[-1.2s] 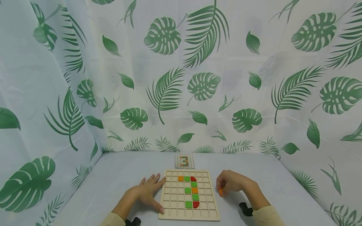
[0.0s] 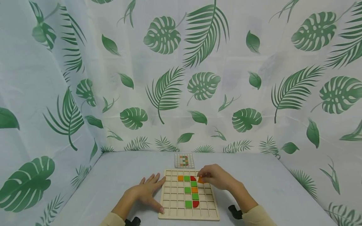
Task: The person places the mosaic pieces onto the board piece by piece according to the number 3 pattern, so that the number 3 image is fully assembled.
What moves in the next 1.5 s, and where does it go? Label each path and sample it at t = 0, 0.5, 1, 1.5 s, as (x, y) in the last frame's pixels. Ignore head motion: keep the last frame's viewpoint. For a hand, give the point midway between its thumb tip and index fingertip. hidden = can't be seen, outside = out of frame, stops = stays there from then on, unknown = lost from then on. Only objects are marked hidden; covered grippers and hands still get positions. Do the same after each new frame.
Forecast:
orange square mosaic tile: (201, 180) (187, 187) (182, 199) hidden
right hand: (205, 178) (191, 185) (187, 195) unknown

